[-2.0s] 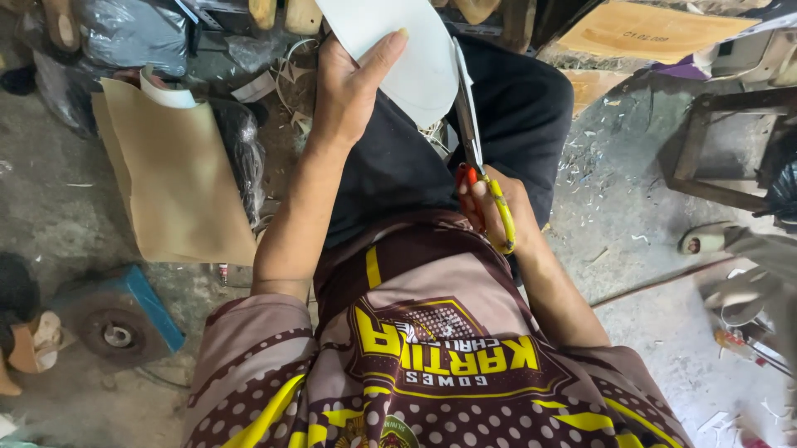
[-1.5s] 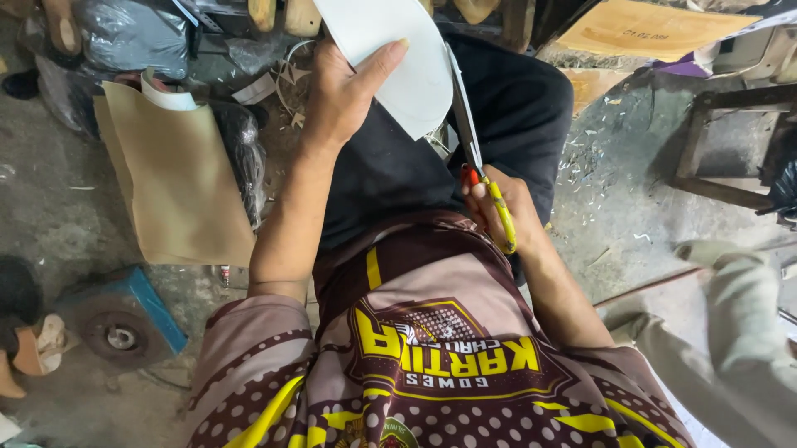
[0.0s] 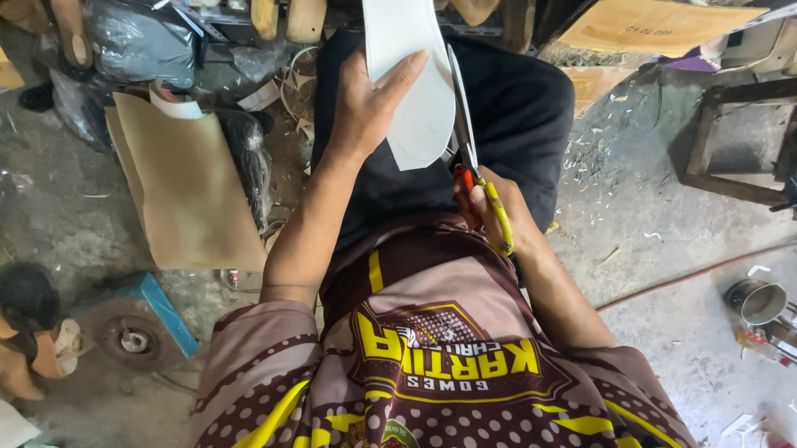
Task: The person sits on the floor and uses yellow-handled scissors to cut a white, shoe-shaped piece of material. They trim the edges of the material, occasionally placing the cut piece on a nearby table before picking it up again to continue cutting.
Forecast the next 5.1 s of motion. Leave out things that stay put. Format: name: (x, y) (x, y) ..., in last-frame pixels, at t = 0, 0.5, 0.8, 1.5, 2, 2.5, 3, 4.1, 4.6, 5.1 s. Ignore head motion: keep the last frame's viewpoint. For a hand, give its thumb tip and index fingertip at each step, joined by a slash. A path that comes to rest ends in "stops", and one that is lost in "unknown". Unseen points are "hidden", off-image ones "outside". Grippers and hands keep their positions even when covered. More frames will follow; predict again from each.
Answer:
scissors with yellow and red handles: (476, 171) (472, 170) (472, 169) (469, 167) (471, 170) (474, 180) (484, 189) (504, 225) (491, 178) (488, 174)
white shoe-shaped insole piece: (403, 56) (403, 64) (402, 65) (412, 78) (411, 83) (416, 84) (424, 98) (442, 131) stops
left hand: (420, 60)/(418, 47) (419, 71)/(424, 58) (413, 70)/(421, 55) (413, 68)/(414, 68) (405, 42)/(411, 37) (401, 49)/(406, 47) (414, 65)/(418, 65) (424, 72)/(409, 102) (435, 87)/(412, 118) (435, 77)/(411, 109)
right hand: (474, 186)/(458, 196) (469, 184)/(459, 196) (467, 184)/(465, 198) (463, 185)/(461, 197) (465, 186)/(463, 204) (467, 186)/(474, 212) (458, 177)/(469, 208) (462, 183)/(467, 186) stops

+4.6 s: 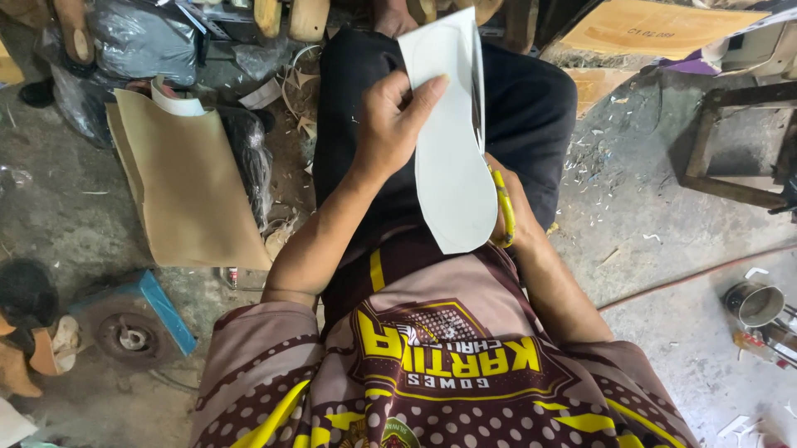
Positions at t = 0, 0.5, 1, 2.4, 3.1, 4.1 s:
scissors with yellow and red handles: (494, 177) (491, 173) (484, 158) (494, 164) (497, 171) (482, 161)
white shoe-shaped insole piece: (448, 134) (448, 133) (438, 132) (406, 143) (383, 144) (380, 96)
left hand: (442, 84)/(417, 115) (442, 74)/(417, 106) (446, 81)/(422, 109) (439, 101)/(386, 106) (425, 110)/(382, 114) (416, 97)/(442, 68)
right hand: (463, 179)/(466, 178) (464, 181)/(467, 181) (483, 166)/(480, 192) (496, 180)/(483, 190) (496, 187)/(493, 201) (480, 172)/(465, 185)

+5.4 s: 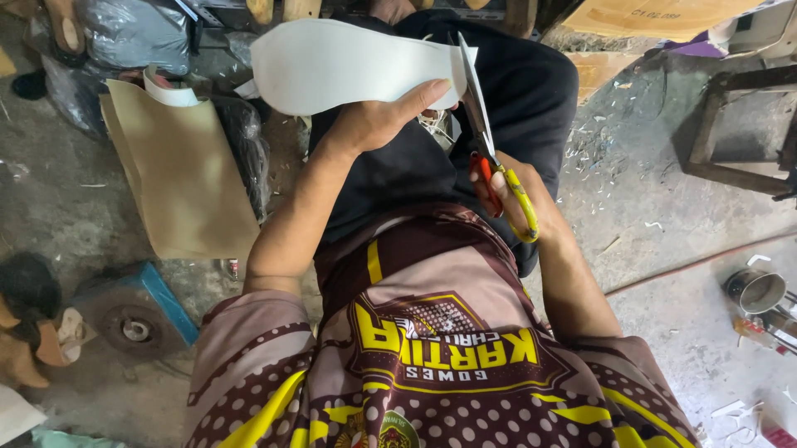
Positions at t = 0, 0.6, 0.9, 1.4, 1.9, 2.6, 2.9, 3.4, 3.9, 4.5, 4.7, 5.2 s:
white shoe-shaped insole piece: (359, 67) (353, 55) (348, 47) (352, 26) (363, 33) (376, 35) (378, 35) (388, 42) (402, 55) (410, 66) (408, 66) (417, 79)
left hand: (448, 95)/(442, 99) (433, 94)/(421, 107) (426, 100)/(424, 99) (409, 57)/(399, 8) (414, 73)/(405, 16) (395, 45)/(385, 48) (400, 50)/(398, 39) (418, 61)/(411, 70) (431, 77)/(422, 81) (410, 56)/(409, 81) (409, 53)/(408, 77) (423, 76)/(422, 86)
right hand: (493, 175)/(475, 183) (492, 175)/(481, 188) (493, 179)/(486, 192) (490, 179)/(482, 194) (484, 189)/(486, 198) (479, 186)/(500, 199) (479, 186)/(487, 196) (478, 183)/(483, 197) (480, 177)/(480, 190) (484, 178)/(480, 190) (482, 175)/(482, 191) (483, 173)/(496, 193)

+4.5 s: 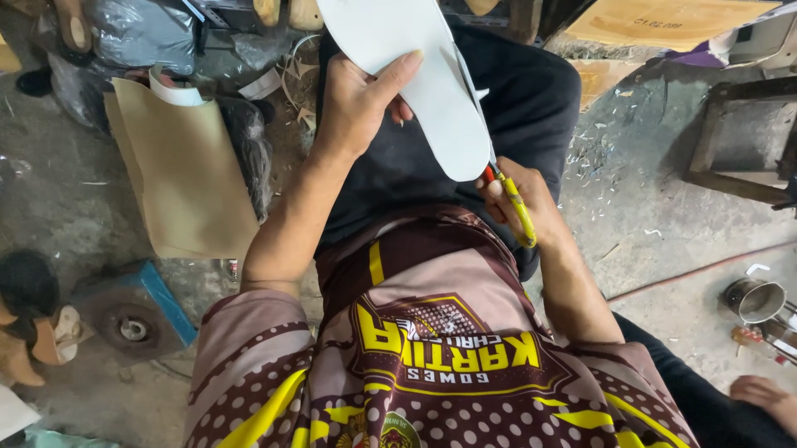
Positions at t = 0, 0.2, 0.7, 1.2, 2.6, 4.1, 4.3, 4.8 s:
white shoe-shaped insole piece: (417, 68) (416, 68) (424, 82) (430, 97) (429, 114) (422, 130) (419, 142) (422, 126)
left hand: (418, 59)/(415, 83) (417, 56)/(415, 80) (430, 78)/(428, 88) (436, 95)/(433, 104) (435, 82)/(422, 107) (441, 84)/(435, 95) (446, 99)/(425, 118) (428, 72)/(417, 96)
right hand: (488, 181)/(483, 193) (486, 178)/(485, 193) (487, 176)/(499, 196) (490, 173)/(503, 195) (489, 175)/(484, 191) stops

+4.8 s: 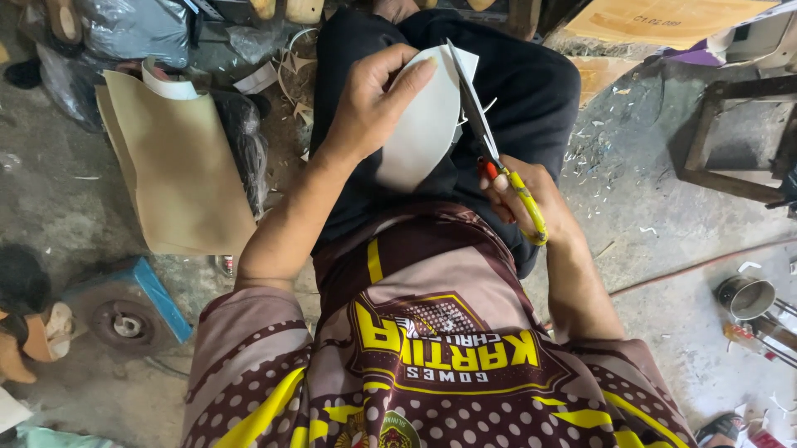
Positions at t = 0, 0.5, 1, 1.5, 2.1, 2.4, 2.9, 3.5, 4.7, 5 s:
scissors with yellow and red handles: (494, 157) (493, 158) (494, 160) (495, 157) (495, 161) (496, 164) (524, 139) (547, 81) (521, 84) (529, 75)
white shoe-shaped insole piece: (423, 122) (406, 140) (395, 142) (401, 124) (385, 121) (379, 119) (387, 124) (449, 135) (456, 91) (461, 85)
left hand: (431, 66)/(419, 91) (434, 78)/(436, 93) (433, 82)/(423, 101) (427, 69)/(420, 80) (424, 69)/(409, 78) (422, 70)/(404, 83) (426, 73)/(412, 84) (419, 95)/(435, 121) (426, 100)/(434, 93) (441, 115)/(440, 101)
right hand: (495, 174)/(485, 190) (494, 178)/(487, 193) (494, 177)/(487, 194) (497, 175)/(482, 187) (494, 178)/(490, 194) (496, 183)/(492, 198) (519, 163)/(511, 177) (493, 109)/(499, 113) (470, 116)/(489, 121) (479, 108)/(496, 104)

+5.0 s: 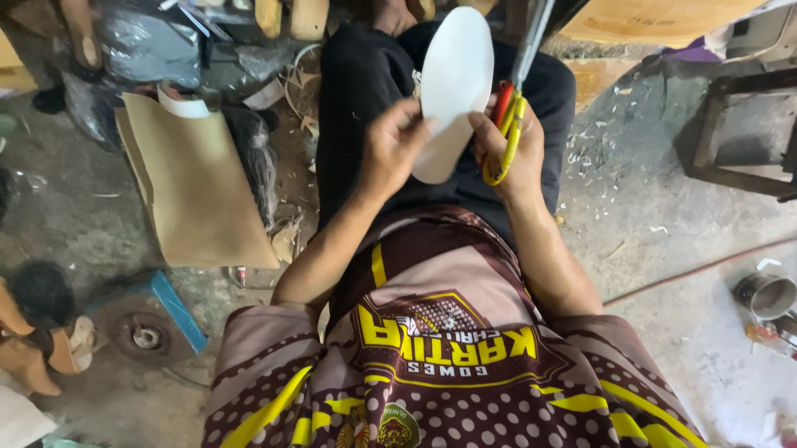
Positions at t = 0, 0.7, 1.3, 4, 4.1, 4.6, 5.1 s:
scissors with yellow and red handles: (517, 81) (532, 121) (524, 118) (497, 136) (499, 133) (458, 82) (472, 156)
white shoe-shaped insole piece: (453, 93) outside hidden hidden hidden hidden hidden
white untrimmed strip of material: hidden hidden hidden hidden outside (413, 57) (356, 25)
left hand: (435, 122)/(435, 110) outside outside unknown
right hand: (471, 114)/(487, 110) (497, 143)/(504, 139) (494, 142)/(499, 138) (484, 167)/(484, 167) (479, 160)/(487, 176) (435, 123)/(448, 120) (471, 180)/(464, 182)

